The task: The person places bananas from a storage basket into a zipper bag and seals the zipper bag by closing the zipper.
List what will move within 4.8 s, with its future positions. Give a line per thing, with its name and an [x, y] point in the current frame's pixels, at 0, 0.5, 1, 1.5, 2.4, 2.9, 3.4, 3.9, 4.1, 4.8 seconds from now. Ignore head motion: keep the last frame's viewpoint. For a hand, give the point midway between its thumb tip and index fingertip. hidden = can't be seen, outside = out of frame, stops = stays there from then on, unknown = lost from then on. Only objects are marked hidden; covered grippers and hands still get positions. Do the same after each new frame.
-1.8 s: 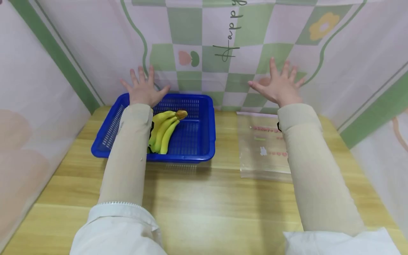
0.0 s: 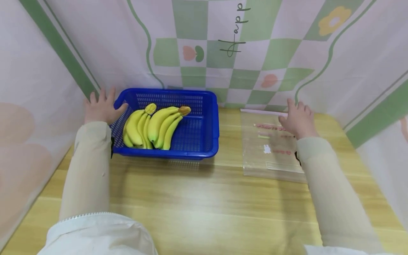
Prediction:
clear zipper bag: [277, 143] [277, 143] [276, 143] [278, 143] [279, 146] [281, 150] stops
left hand: [129, 94] [129, 107] [126, 113] stops
right hand: [293, 107] [294, 120] [290, 130] [288, 136] [288, 138] [287, 143] [286, 139] [286, 140] [286, 141] [283, 143]

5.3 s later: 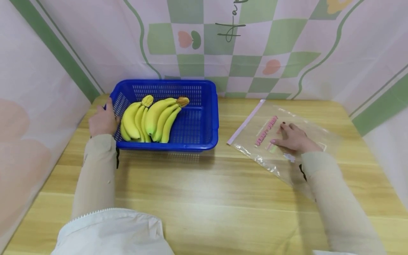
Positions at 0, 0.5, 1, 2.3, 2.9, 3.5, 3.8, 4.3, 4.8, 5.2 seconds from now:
left hand: [123, 106] [123, 106] [123, 107] [124, 107] [130, 98] [163, 96] [173, 106] [169, 113] [168, 110] [168, 105]
right hand: [285, 132] [282, 132] [284, 127] [285, 131] [279, 129] [261, 125] [255, 126] [253, 132] [255, 139] [259, 133]

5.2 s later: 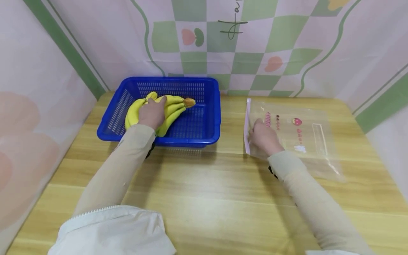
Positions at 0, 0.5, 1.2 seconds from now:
clear zipper bag: [292, 135] [293, 132] [297, 125]
banana bunch with brown stem: [168, 112] [174, 98] [179, 96]
left hand: [171, 102] [178, 89] [183, 87]
right hand: [261, 131] [266, 123] [274, 124]

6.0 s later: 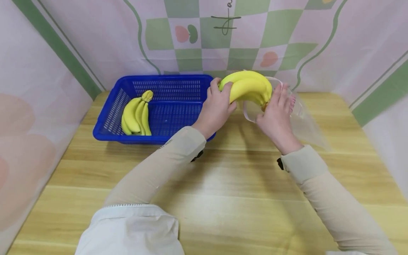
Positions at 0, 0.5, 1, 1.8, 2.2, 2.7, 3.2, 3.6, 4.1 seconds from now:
clear zipper bag: [288, 113] [286, 111] [283, 113] [279, 115] [278, 114] [276, 114] [276, 113] [277, 112] hidden
banana bunch with brown stem: [246, 86] [252, 94] [255, 102] [265, 112] [265, 113] [263, 112] [261, 112] stops
left hand: [242, 92] [251, 95] [252, 99] [259, 106] [258, 102] [255, 99] [254, 100] [250, 99] [231, 85]
right hand: [281, 100] [279, 99] [270, 100] [266, 100] [264, 100] [263, 100] [266, 100] [269, 97] unknown

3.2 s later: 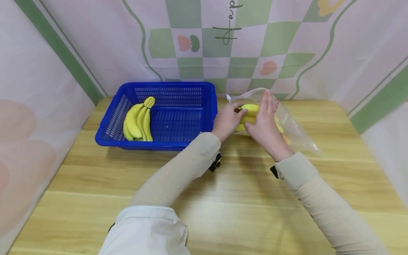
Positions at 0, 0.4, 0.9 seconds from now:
left hand: [254, 107] [250, 106] [232, 92]

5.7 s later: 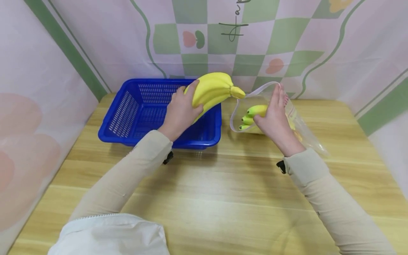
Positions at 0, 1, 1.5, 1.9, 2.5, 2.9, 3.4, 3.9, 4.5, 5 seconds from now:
banana bunch with yellow stem: [211, 90] [237, 92] [239, 90] [244, 97] [247, 99] [248, 98] [250, 100] [253, 103] [260, 104] [260, 103]
left hand: [209, 92] [229, 98] [235, 99] [244, 103] [248, 101] [250, 98] [245, 101] [255, 104] [253, 110] [251, 109]
right hand: [277, 100] [278, 101] [277, 101] [278, 99] [274, 100] [272, 100] [273, 103] [267, 102] [271, 99] [271, 97]

